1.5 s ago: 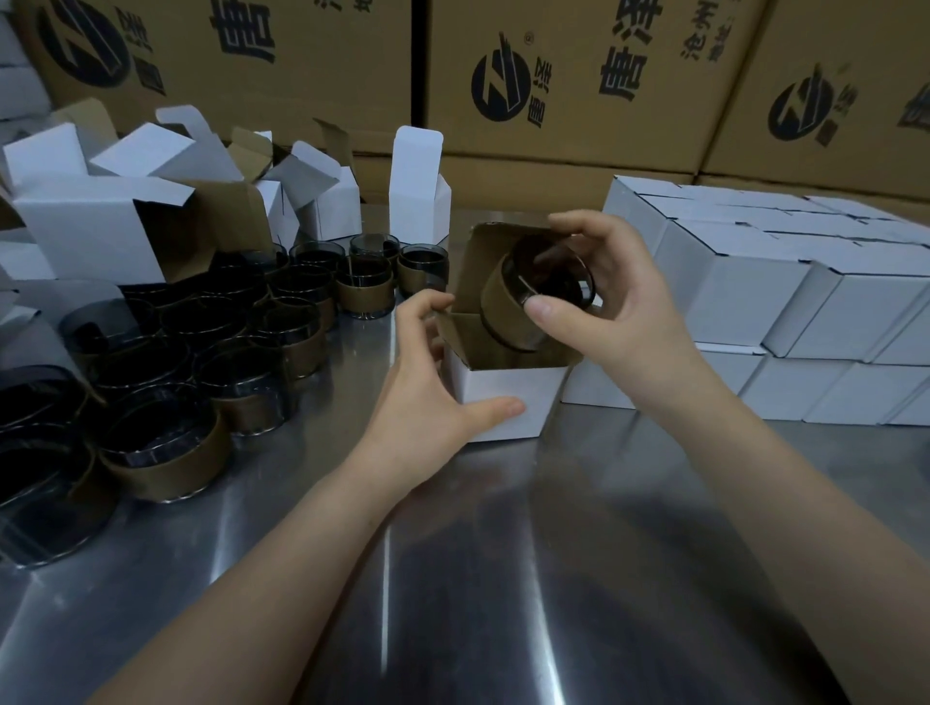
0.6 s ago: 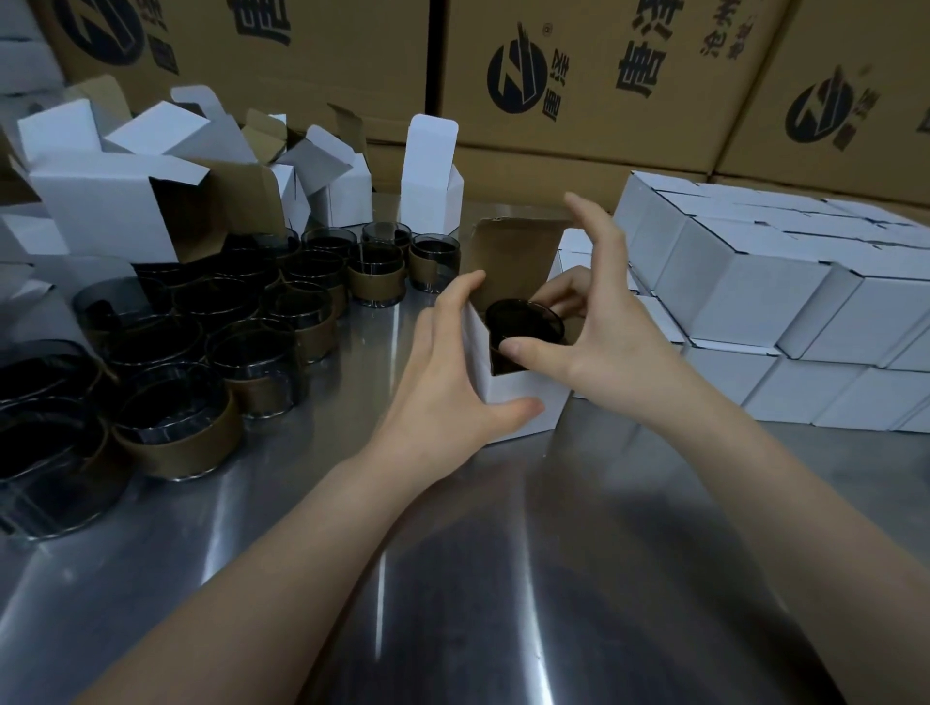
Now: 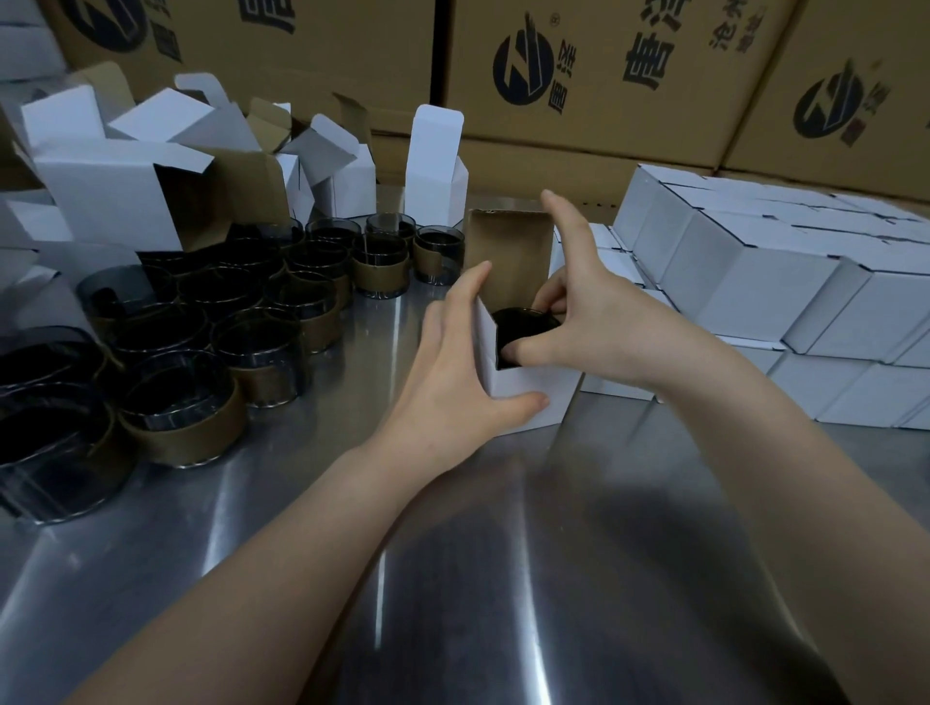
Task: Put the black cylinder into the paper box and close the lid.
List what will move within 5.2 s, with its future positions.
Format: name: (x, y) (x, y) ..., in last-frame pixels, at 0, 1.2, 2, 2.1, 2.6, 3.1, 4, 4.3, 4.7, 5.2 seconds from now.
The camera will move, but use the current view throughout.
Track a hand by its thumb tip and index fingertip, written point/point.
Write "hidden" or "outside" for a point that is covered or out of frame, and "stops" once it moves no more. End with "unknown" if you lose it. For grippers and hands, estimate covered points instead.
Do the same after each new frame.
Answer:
white paper box: (526, 366) (526, 362) (511, 367) (511, 369) (506, 369) (506, 370) (493, 364) stops
left hand: (540, 396)/(492, 266) (537, 386)/(486, 246) (491, 316)/(496, 257) (489, 322)/(491, 256) (482, 328)/(473, 273) (480, 322)/(473, 266) (472, 321)/(479, 305) (459, 295)/(484, 306) (489, 339)/(491, 310) (492, 351)/(502, 321)
right hand: (505, 348)/(540, 184) (588, 260)/(615, 166) (545, 298)/(560, 237) (532, 307)/(557, 226) (522, 322)/(581, 196) (524, 316)/(540, 281) (537, 344)/(503, 303) (533, 330)/(517, 304) (532, 333)/(516, 298) (531, 342)/(516, 307)

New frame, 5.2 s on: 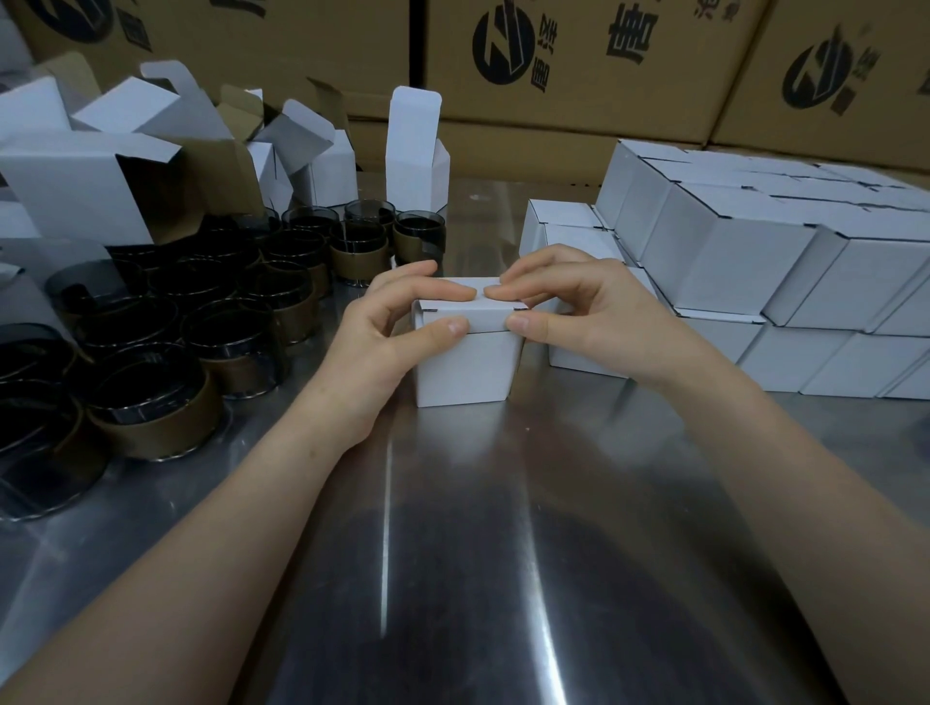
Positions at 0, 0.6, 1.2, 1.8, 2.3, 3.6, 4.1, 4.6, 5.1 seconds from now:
white paper box: (468, 346) (467, 344) (466, 343) (466, 341) (462, 340) (459, 340) (458, 334) (451, 291) (559, 156)
left hand: (465, 333)/(474, 302) (446, 322)/(473, 311) (452, 321)/(433, 247) (443, 312)/(427, 248) (440, 312)/(434, 249) (440, 319)/(461, 302) (403, 266)/(417, 254) (352, 304)/(380, 289) (424, 333)/(455, 333)
right hand: (507, 323)/(489, 288) (497, 313)/(483, 303) (496, 317)/(486, 287) (502, 306)/(494, 269) (504, 306)/(487, 275) (494, 353)/(487, 320) (440, 353)/(448, 262) (425, 317)/(425, 214) (543, 180)/(547, 97)

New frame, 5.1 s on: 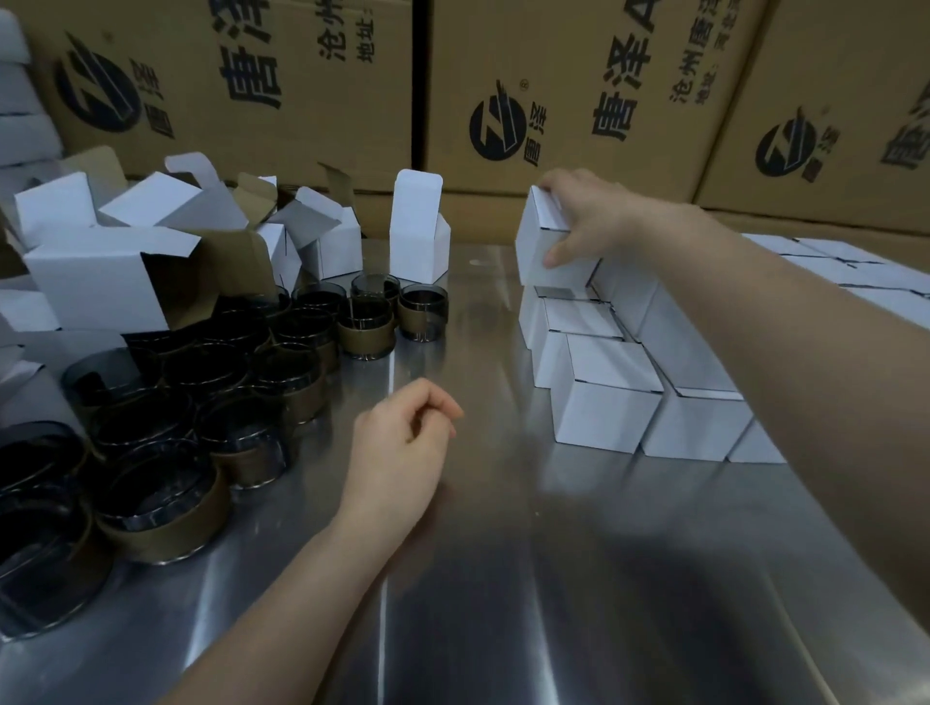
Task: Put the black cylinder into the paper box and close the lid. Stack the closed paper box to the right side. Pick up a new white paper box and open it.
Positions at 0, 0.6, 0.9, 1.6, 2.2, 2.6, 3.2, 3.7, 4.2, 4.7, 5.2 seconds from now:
white paper box: (555, 241) (568, 261) (575, 257) stops
white paper box: (420, 246) (420, 246) (420, 246) (420, 246) (420, 246) (417, 253) (411, 267) (403, 285) (408, 363) (390, 371) (400, 370)
left hand: (432, 417)/(462, 418) (446, 429)/(473, 433) (447, 429)/(475, 430) (441, 431)/(472, 437) (456, 436)/(485, 443) unknown
right hand: (541, 261)/(542, 186) (567, 262)/(564, 224) (551, 236)/(531, 209) (505, 312)/(515, 293) (445, 238)/(438, 221) unknown

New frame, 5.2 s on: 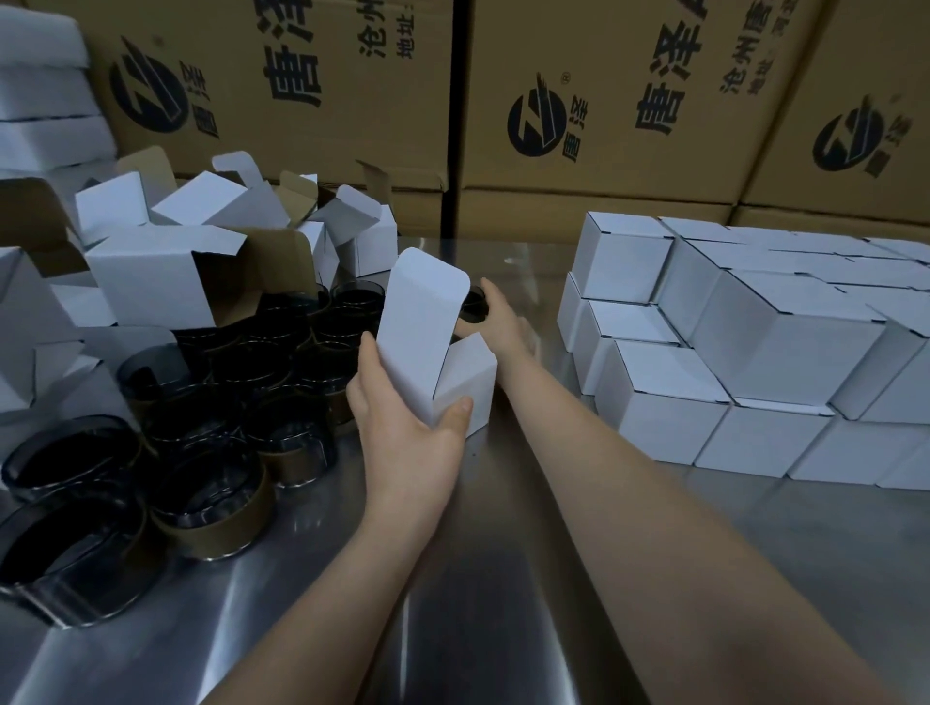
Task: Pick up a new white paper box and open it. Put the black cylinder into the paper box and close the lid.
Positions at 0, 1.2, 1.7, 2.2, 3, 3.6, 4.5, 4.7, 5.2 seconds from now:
white paper box: (439, 371) (448, 393) (469, 400) (501, 413) (523, 422) (526, 430) stops
black cylinder with brown sleeve: (474, 308) (555, 337) (570, 365) (596, 348) (581, 351) (556, 375) (531, 397) (532, 412) (537, 426)
left hand: (463, 398)/(365, 328) (452, 396)/(388, 337) (508, 410)/(441, 331) (537, 431)/(471, 345) (542, 437)/(478, 354) (542, 448)/(485, 352) (540, 453)/(489, 351) (540, 455)/(493, 353) (537, 449)/(490, 347)
right hand: (444, 313)/(484, 278) (576, 334)/(542, 319) (587, 335)/(537, 340) (625, 308)/(565, 300) (538, 351)/(573, 292) (534, 398)/(527, 301) (521, 417)/(529, 365) (524, 417)/(540, 362) (512, 412)/(533, 374)

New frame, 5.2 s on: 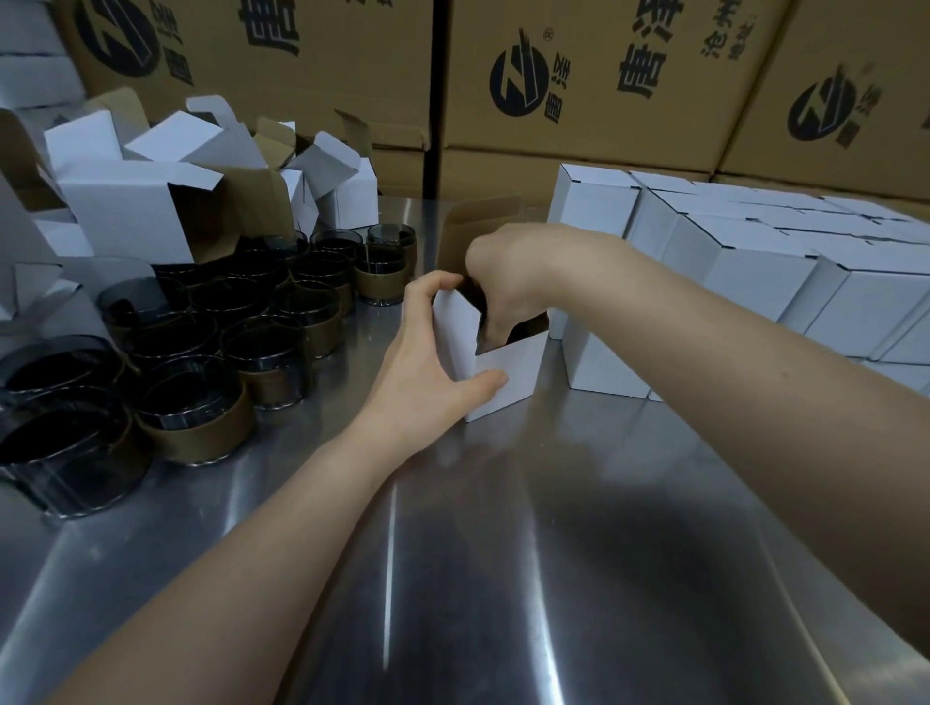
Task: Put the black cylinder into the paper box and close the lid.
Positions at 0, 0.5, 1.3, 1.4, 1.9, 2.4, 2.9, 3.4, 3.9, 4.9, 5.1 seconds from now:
white paper box: (494, 359) (486, 356) (481, 363) (477, 363) (477, 362) (475, 378) (474, 379) (479, 377) (481, 375) (479, 362) (479, 363)
left hand: (501, 373)/(458, 277) (489, 360)/(482, 291) (460, 335)/(458, 278) (449, 331)/(459, 285) (444, 319)/(460, 307) (441, 301)/(453, 308) (440, 310)/(450, 286) (445, 270)/(474, 312) (454, 335)/(466, 322) (480, 328)/(473, 299) (480, 321)/(470, 300)
right hand: (480, 343)/(499, 304) (514, 278)/(517, 248) (495, 306)/(492, 274) (517, 304)/(492, 280) (510, 304)/(483, 296) (475, 302)/(481, 321) (472, 320)/(489, 322) (471, 312)/(467, 309) (514, 308)/(469, 291) (496, 323)/(488, 295) (494, 324)/(485, 296)

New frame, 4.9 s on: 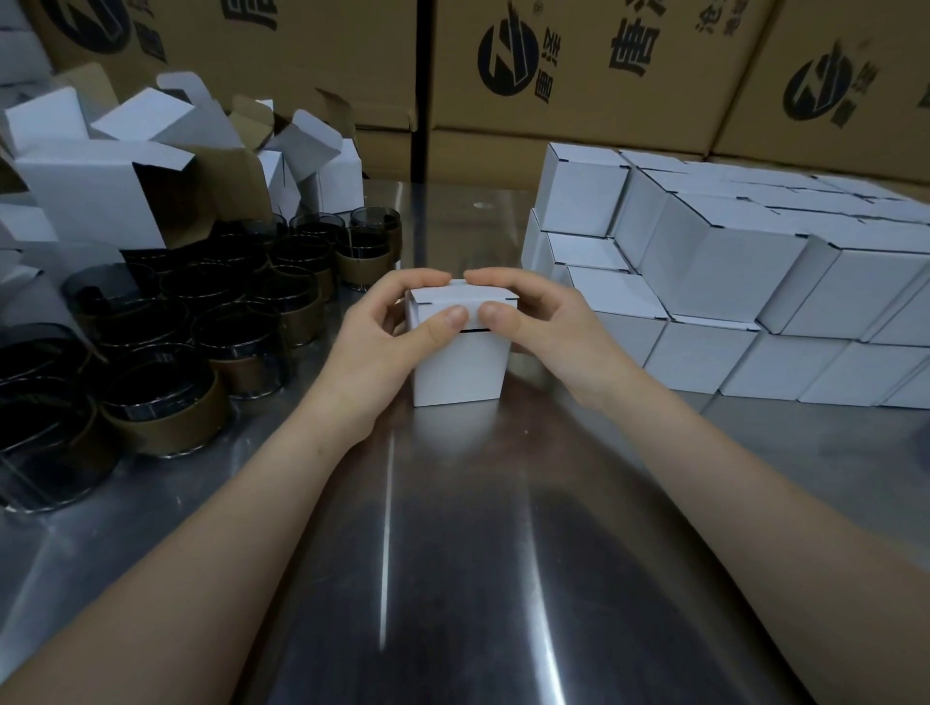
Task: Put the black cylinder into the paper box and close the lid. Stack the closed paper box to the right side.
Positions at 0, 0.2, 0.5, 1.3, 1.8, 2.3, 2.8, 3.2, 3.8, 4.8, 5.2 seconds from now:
white paper box: (461, 347) (460, 348) (460, 349) (460, 349) (458, 350) (459, 349) (447, 333) (448, 318) (594, 215) (599, 210) (599, 210)
left hand: (459, 312)/(453, 283) (460, 304)/(451, 283) (458, 311)/(454, 287) (448, 309)/(450, 293) (451, 319)/(454, 293) (453, 326)/(462, 287) (459, 299)/(417, 261) (389, 276)/(407, 270) (456, 352)/(479, 356) (402, 273)/(426, 269) (222, 143)/(204, 95)
right hand: (477, 307)/(469, 278) (475, 307)/(466, 279) (474, 311)/(465, 287) (477, 302)/(464, 292) (474, 319)/(461, 293) (474, 324)/(457, 288) (433, 330)/(458, 297) (431, 316)/(464, 279) (579, 184)/(621, 162) (492, 261)/(492, 227) (455, 348)/(437, 351)

